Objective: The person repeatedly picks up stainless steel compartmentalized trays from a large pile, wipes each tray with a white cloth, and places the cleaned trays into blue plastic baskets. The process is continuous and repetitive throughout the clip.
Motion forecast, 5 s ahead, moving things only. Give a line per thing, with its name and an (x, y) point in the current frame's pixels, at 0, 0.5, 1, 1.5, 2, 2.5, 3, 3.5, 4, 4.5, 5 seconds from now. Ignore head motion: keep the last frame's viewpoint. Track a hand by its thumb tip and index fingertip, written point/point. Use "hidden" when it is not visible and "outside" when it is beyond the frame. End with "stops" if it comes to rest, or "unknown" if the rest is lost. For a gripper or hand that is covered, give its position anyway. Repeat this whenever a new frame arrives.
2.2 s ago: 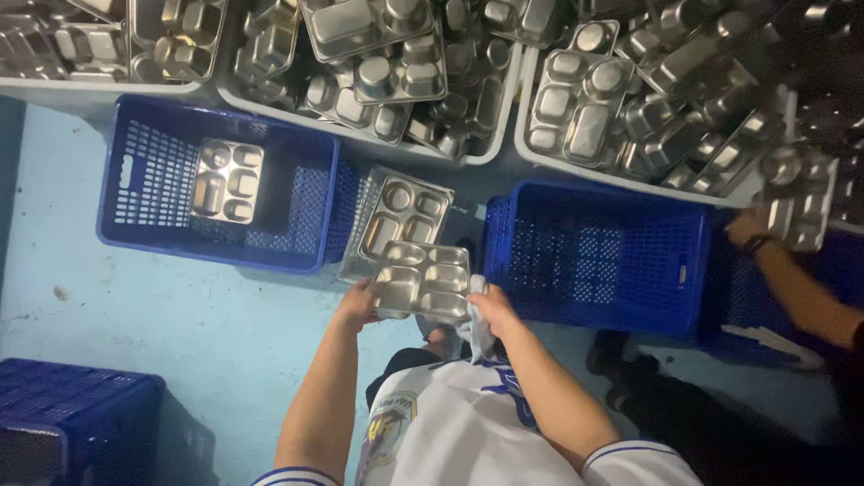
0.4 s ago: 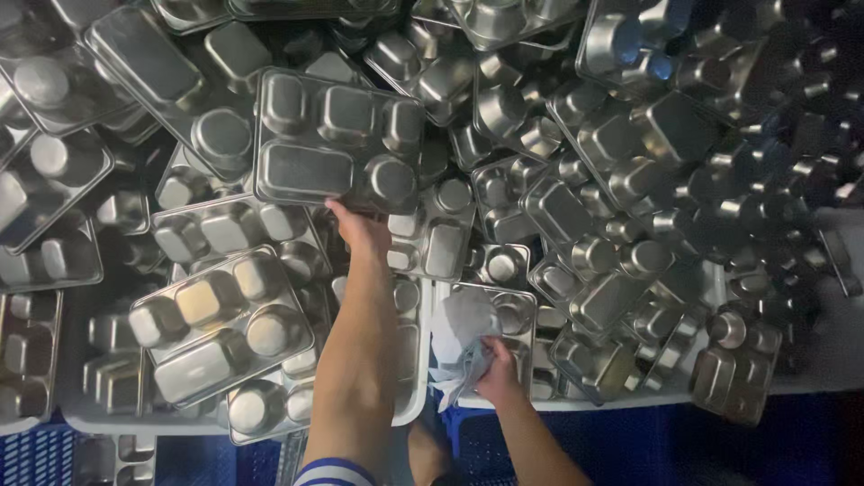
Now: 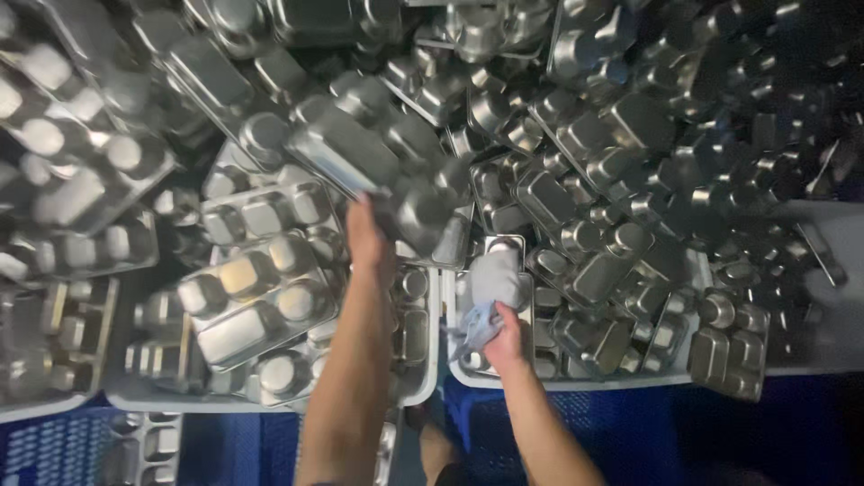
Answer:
white cloth: (486, 300) (419, 434) outside outside outside outside (432, 436) (424, 407) (457, 295) outside outside
steel compartment tray: (378, 169) (433, 325) (360, 469) outside (402, 480) (376, 435) stops
steel compartment tray: (257, 297) (257, 297) (257, 297) (257, 297) (257, 297) (257, 297) (257, 297) (264, 254) (293, 284) outside outside
left hand: (363, 196)/(382, 193) (407, 446)/(389, 411) outside outside outside outside/(311, 479) (322, 389)/(305, 378) (226, 302)/(244, 300) (310, 328)/(320, 318) outside outside
right hand: (498, 304)/(486, 303) outside/(402, 449) outside outside outside outside (437, 427)/(435, 414) (431, 400)/(425, 397) (471, 306)/(469, 292) outside outside

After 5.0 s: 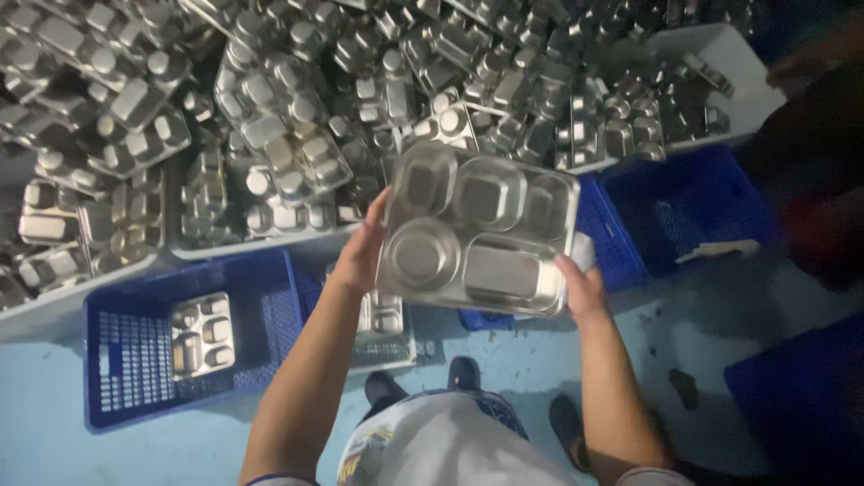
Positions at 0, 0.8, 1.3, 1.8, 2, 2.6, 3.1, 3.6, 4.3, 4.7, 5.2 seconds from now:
white cloth: (582, 252) (498, 284) (498, 265) (497, 246) (515, 249) (526, 221) (476, 230) (504, 205) (484, 122) (512, 128) (433, 143)
steel compartment tray: (478, 229) (489, 213) (507, 233) (517, 218) (517, 230) (524, 251) (474, 231) (437, 221) (428, 151) (419, 97) (418, 83)
left hand: (364, 227)/(390, 194) (473, 287)/(447, 224) (394, 273)/(420, 257) (444, 260)/(459, 273) (439, 261)/(456, 280) (491, 282)/(492, 294) (411, 264)/(429, 282) (353, 265)/(381, 263) (462, 220)/(448, 224) (379, 166)/(360, 163) (394, 132)/(374, 124)
right hand: (561, 259)/(561, 242) (526, 248)/(522, 247) (554, 258)/(545, 253) (482, 288)/(499, 246) (499, 294)/(508, 256) (516, 250)/(512, 218) (486, 255)/(485, 233) (518, 207)/(508, 210) (461, 131)/(465, 136) (492, 130)/(504, 112) (424, 178)/(415, 167)

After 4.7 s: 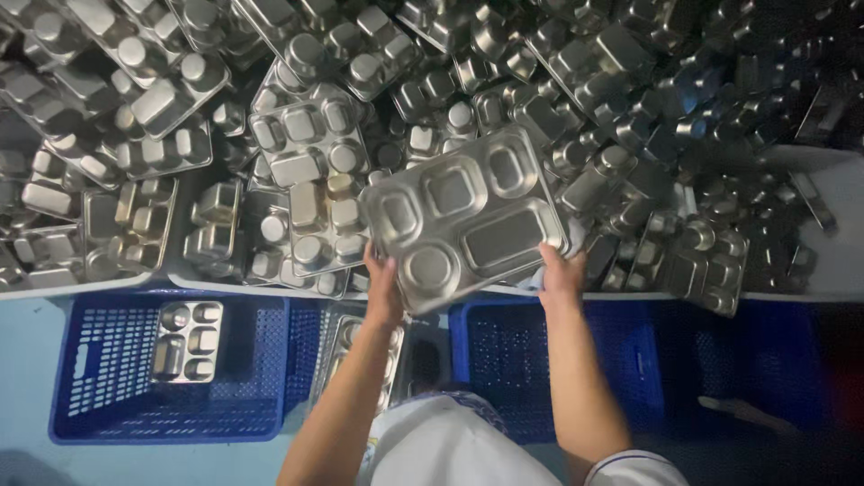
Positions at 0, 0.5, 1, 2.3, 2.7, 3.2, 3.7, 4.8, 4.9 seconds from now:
white cloth: (567, 250) (468, 241) (440, 282) (458, 337) (389, 437) (401, 432) (380, 359) (449, 363) (470, 361)
steel compartment tray: (463, 219) (465, 214) (454, 209) (391, 274) (372, 381) (356, 344) stops
left hand: (396, 264)/(377, 240) (423, 234)/(404, 205) (409, 241)/(391, 209) (333, 338)/(337, 322) (334, 421)/(327, 407) (348, 417)/(347, 417) (365, 373)/(374, 344) (445, 376)/(452, 353) (464, 381)/(478, 362)
right hand: (542, 246)/(564, 223) (446, 282)/(439, 266) (423, 263)/(418, 256) (449, 306)/(456, 286) (409, 396)/(413, 399) (397, 422)/(403, 408) (365, 408)/(362, 389) (472, 369)/(474, 354) (487, 372)/(485, 353)

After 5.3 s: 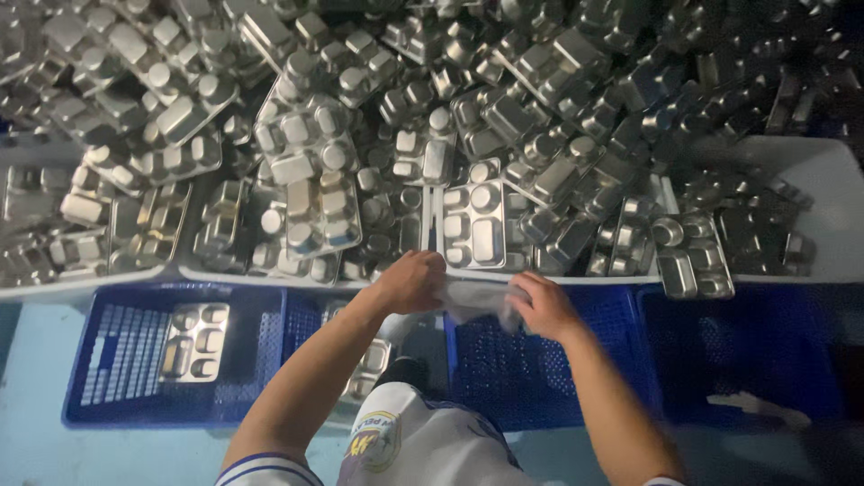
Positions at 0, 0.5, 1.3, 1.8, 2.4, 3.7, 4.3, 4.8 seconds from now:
white cloth: (473, 300) (453, 232) (473, 87) (493, 45) (502, 50) (593, 191) (593, 345) (648, 291)
steel compartment tray: hidden outside outside outside outside (596, 232) (655, 292) (753, 371)
left hand: (439, 304)/(436, 289) (461, 225)/(455, 223) (442, 28)/(444, 29) (438, 11)/(449, 3) (438, 42)/(449, 28) (555, 217)/(577, 239) (522, 236)/(543, 238) (569, 354)/(587, 298)
right hand: (510, 305)/(513, 289) (465, 219)/(458, 222) (491, 78)/(487, 77) (497, 32)/(494, 37) (513, 38)/(506, 39) (591, 209)/(597, 195) (612, 330)/(608, 312) (644, 286)/(643, 270)

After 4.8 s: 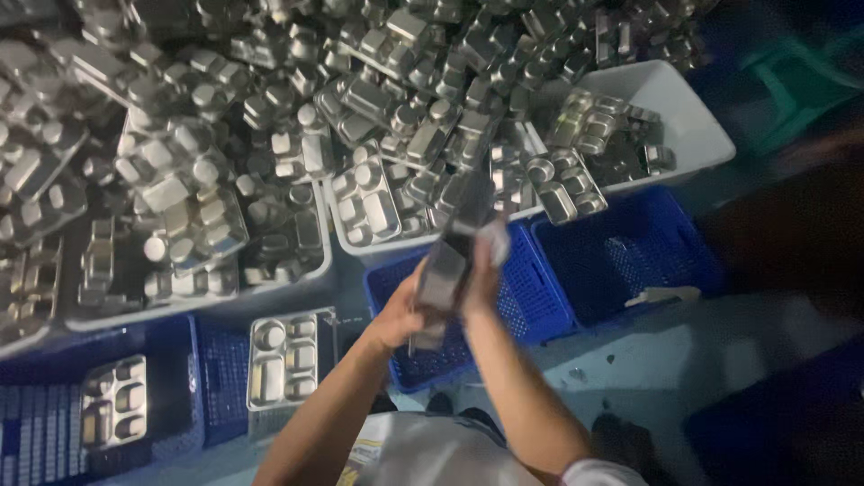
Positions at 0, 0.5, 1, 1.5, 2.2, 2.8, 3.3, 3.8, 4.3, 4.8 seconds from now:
white cloth: (494, 246) (501, 281) (404, 329) (310, 307) (323, 354) (400, 282) (265, 357) (283, 384) (436, 258) (389, 268)
steel compartment tray: (450, 263) (413, 273) (304, 349) (259, 371) (281, 364) (245, 334) (249, 342) (276, 343) (193, 340) (239, 336)
left hand: (430, 319)/(442, 266) (407, 373)/(452, 316) (246, 355)/(276, 334) (199, 409)/(241, 364) (229, 418)/(237, 365) (193, 400)/(217, 353) (188, 378)/(235, 339) (222, 376)/(242, 336) (98, 410)/(137, 354) (120, 388)/(170, 336)
right hand: (486, 242)/(489, 229) (472, 286)/(476, 270) (373, 339)/(391, 321) (301, 324)/(311, 274) (318, 332)/(308, 312) (413, 249)/(414, 217) (267, 366)/(260, 340) (264, 418)/(260, 401) (495, 241)/(483, 193) (427, 242)/(415, 208)

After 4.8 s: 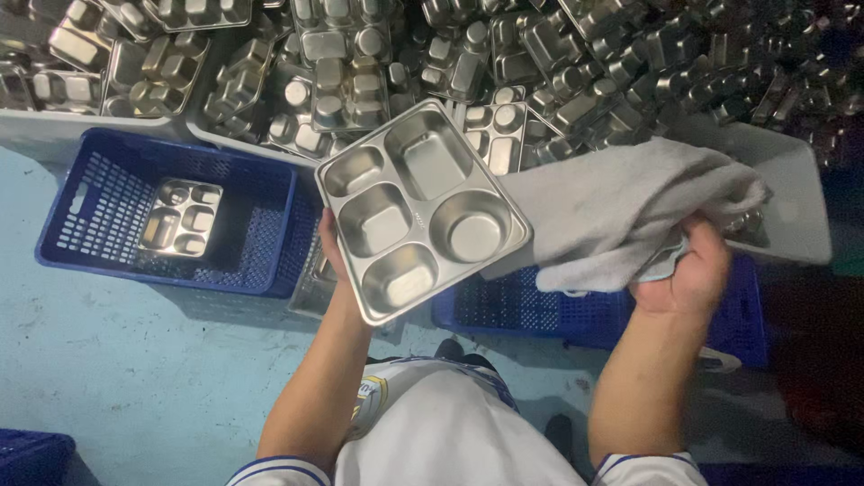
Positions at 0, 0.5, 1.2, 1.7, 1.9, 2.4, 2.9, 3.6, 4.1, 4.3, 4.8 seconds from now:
white cloth: (621, 213) (488, 234) (474, 238) (529, 219) (491, 225) (498, 242) (411, 320) (422, 257) (415, 149) (402, 110) (400, 131)
steel compartment tray: (421, 211) (403, 210) (407, 196) (390, 217) (404, 213) (398, 217) (346, 242) (321, 212) stops
left hand: (326, 207)/(374, 182) (371, 250)/(401, 218) (387, 243)/(401, 207) (335, 234)/(370, 206) (371, 236)/(402, 208) (360, 242)/(381, 215) (335, 286)/(346, 273) (359, 310)/(332, 300) (391, 161)/(394, 168) (377, 116)/(385, 113) (356, 126)/(368, 126)
right hand: (692, 206)/(687, 172) (469, 239)/(475, 234) (472, 226)/(461, 226) (566, 181)/(577, 155) (460, 256)/(486, 205) (444, 287)/(461, 269) (413, 275)/(415, 269) (415, 254)/(423, 242) (438, 131)/(435, 126) (446, 85)/(425, 93) (437, 118)/(432, 109)

